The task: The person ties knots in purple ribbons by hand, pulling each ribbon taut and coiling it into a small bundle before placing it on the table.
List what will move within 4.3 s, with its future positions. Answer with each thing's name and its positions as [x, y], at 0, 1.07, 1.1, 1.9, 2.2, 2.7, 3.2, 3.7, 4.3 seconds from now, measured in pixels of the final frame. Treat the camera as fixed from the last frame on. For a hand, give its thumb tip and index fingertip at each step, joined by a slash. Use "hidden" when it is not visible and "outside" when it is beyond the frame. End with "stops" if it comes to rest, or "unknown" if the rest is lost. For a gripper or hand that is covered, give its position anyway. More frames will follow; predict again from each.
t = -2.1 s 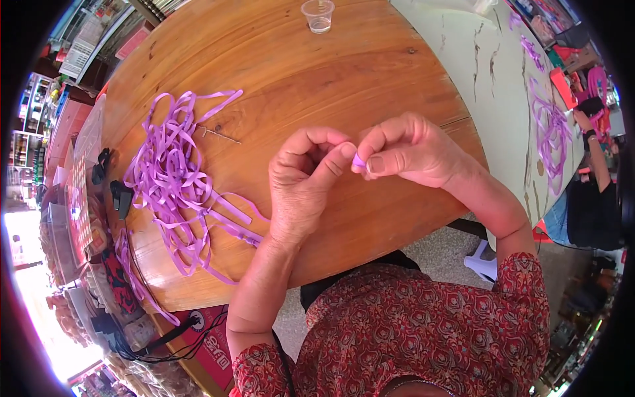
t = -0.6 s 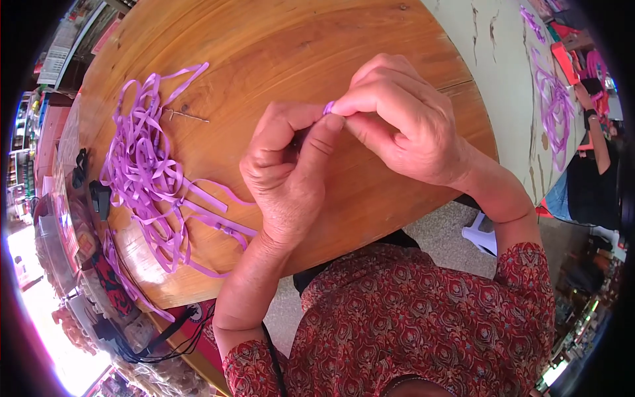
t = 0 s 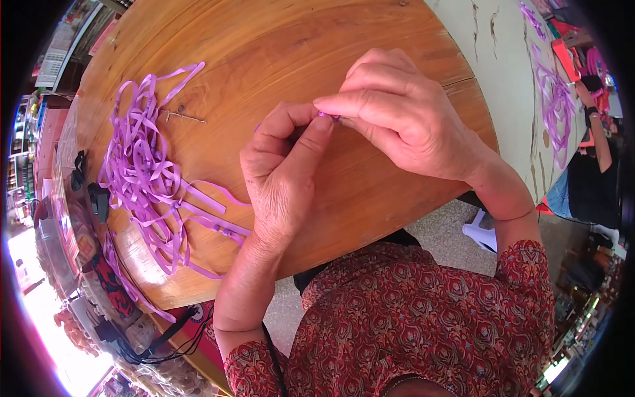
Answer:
purple ribbon with clasp: [327, 116] [374, 75] [374, 72] [331, 102] [331, 112] [328, 138] [339, 123] [345, 111] [339, 123]
left hand: [323, 120]/[327, 113] [336, 117]/[332, 103] [335, 117]/[334, 103] [340, 120]/[335, 111] [331, 126]/[330, 115] [334, 134]/[335, 129] [340, 128]/[337, 122] [340, 126]/[337, 119] [334, 133]/[335, 124]
right hand: [350, 117]/[328, 104] [398, 108]/[361, 87] [397, 105]/[360, 82] [360, 111]/[339, 96] [352, 128]/[332, 102] [365, 146]/[339, 124] [372, 118]/[361, 94] [365, 113]/[368, 111] [357, 116]/[355, 103]

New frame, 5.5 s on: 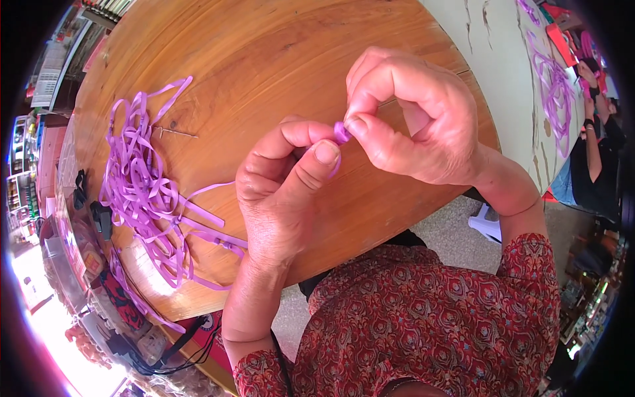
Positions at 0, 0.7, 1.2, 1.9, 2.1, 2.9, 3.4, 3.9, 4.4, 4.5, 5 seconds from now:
purple ribbon with clasp: [340, 133] [337, 135] [333, 132] [350, 118] [301, 91] [242, 239] [275, 224] [260, 156] [272, 154] [279, 146] [268, 149]
left hand: [333, 150]/[330, 135] [326, 156]/[320, 147] [319, 152]/[315, 146] [276, 135]/[255, 102] [195, 194]/[177, 178] [234, 242]/[234, 226] [246, 243]/[243, 235] [140, 273]/[133, 265] [148, 285]/[146, 282] [153, 281]/[149, 278] [157, 272]/[156, 269]
right hand: [358, 125]/[365, 119] [367, 107]/[366, 103] [350, 143]/[324, 88] [416, 15]/[403, 4] outside [264, 236]/[214, 237] [334, 199]/[317, 194] [480, 51]/[475, 40] [519, 21]/[503, 9] [527, 20]/[511, 5] [534, 18]/[525, 8]

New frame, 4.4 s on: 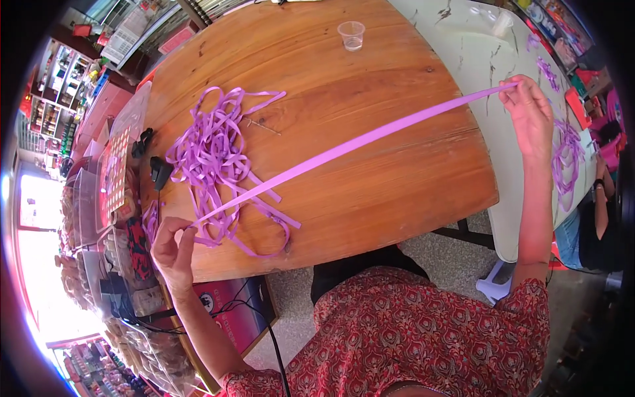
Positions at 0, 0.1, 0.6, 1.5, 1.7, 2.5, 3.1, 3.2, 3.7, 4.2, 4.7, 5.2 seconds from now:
purple ribbon with clasp: [347, 147] [351, 145] [333, 157] [326, 160] [325, 158] [348, 146] [341, 144] [343, 146] [346, 148] [347, 152] [347, 154] [350, 159]
left hand: [189, 230]/[189, 226] [195, 229]/[194, 224] [201, 224]/[201, 221] [244, 178]/[239, 161] [299, 180]/[289, 157] [336, 158]/[336, 135] [335, 156]/[330, 139] [336, 156]/[333, 141] [333, 151]/[337, 143] [350, 165]/[346, 150] [344, 163]/[342, 150] [348, 169]/[344, 157]
right hand: [522, 87]/[512, 79] [532, 86]/[520, 75] [548, 85]/[541, 77] [416, 123]/[408, 108] [364, 158]/[357, 138] [360, 149]/[352, 132] [356, 154]/[350, 140] [356, 153]/[351, 139] [356, 155]/[350, 137] [358, 154]/[353, 138] [359, 161]/[351, 142] [358, 166]/[351, 148]

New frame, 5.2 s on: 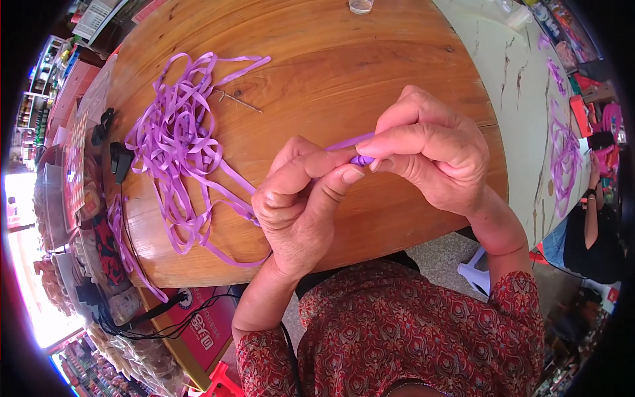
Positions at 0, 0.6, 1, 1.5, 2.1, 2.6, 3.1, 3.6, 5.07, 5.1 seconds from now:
purple ribbon with clasp: [361, 159] [353, 141] [359, 140] [357, 158] [351, 143] [332, 129] [332, 127] [334, 128] [324, 124] [325, 124]
left hand: [356, 170]/[353, 155] [362, 178]/[359, 170] [367, 185]/[361, 179] [354, 168]/[352, 160] [368, 182]/[357, 167] [354, 187]/[358, 169] [362, 183]/[359, 164] [362, 177]/[347, 159] [362, 167]/[350, 153] [363, 168]/[352, 154]
right hand: [373, 170]/[368, 146] [376, 182]/[370, 158] [383, 189]/[372, 169] [376, 175]/[361, 142] [384, 176]/[374, 153] [381, 188]/[383, 164] [384, 186]/[380, 165] [375, 180]/[369, 145] [374, 178]/[363, 136] [375, 178]/[365, 138]

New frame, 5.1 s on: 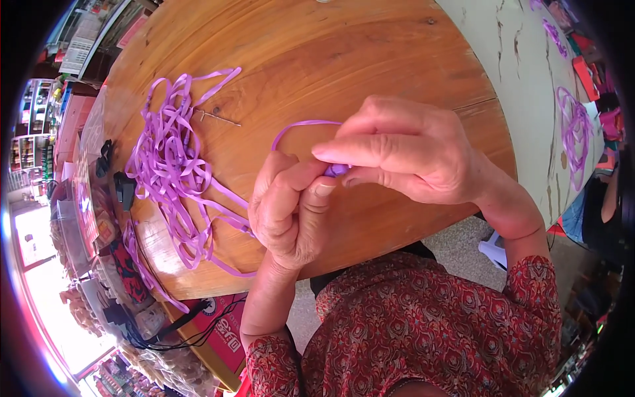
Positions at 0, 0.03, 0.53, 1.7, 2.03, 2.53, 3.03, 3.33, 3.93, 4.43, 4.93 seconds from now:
purple ribbon with clasp: [308, 123] [308, 123] [312, 122] [333, 125] [329, 126] [326, 129] [331, 132] [341, 146] [547, 110] hidden hidden
left hand: [335, 172]/[322, 160] [337, 174]/[324, 160] [341, 170]/[333, 156] [376, 248]/[384, 236] [383, 218]/[375, 207] [370, 199]/[355, 187] [368, 191]/[357, 182] [386, 188]/[379, 157] [369, 175]/[374, 167] [206, 194]/[201, 193] [191, 144]/[182, 142]
right hand: [349, 183]/[325, 143] [351, 182]/[328, 146] [362, 173]/[341, 145] [406, 263]/[412, 244] [382, 217]/[398, 236] [385, 193]/[382, 175] [397, 182]/[379, 151] [437, 166]/[433, 141] [582, 89]/[589, 79] [475, 98]/[469, 88] [437, 145]/[432, 139]

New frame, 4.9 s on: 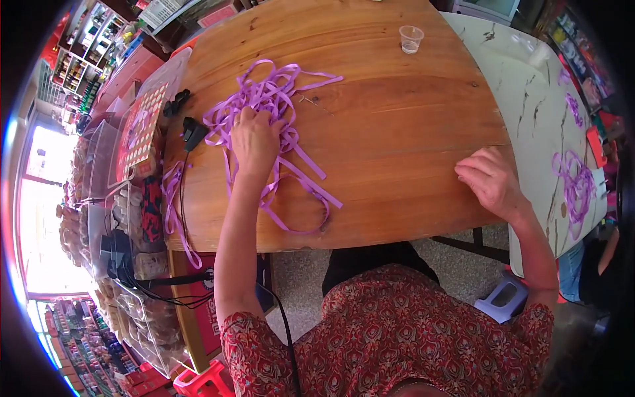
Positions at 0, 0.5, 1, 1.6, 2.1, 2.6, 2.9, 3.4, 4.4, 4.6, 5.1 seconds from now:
purple ribbon with clasp: hidden [280, 110] [402, 134] [357, 136] [347, 143] [328, 112] [345, 135] [337, 119] [338, 123] [339, 132] [337, 136]
left hand: [274, 121]/[267, 117] [253, 91]/[266, 87] [373, 122]/[382, 113] [306, 125]/[307, 125] [442, 125]/[446, 123] [400, 128]/[397, 115] [415, 131]/[411, 113] [400, 133]/[402, 130] [413, 140]/[413, 133] [408, 133]/[407, 125] [403, 128]/[403, 118]
right hand: [467, 178]/[465, 171] [444, 180]/[442, 172] [421, 152]/[417, 99] [474, 148]/[467, 140] [453, 135]/[449, 122] [441, 120]/[436, 110] [424, 119]/[419, 110] [436, 118]/[432, 100] [429, 160]/[419, 147] [439, 135]/[423, 120] [417, 131]/[404, 115]

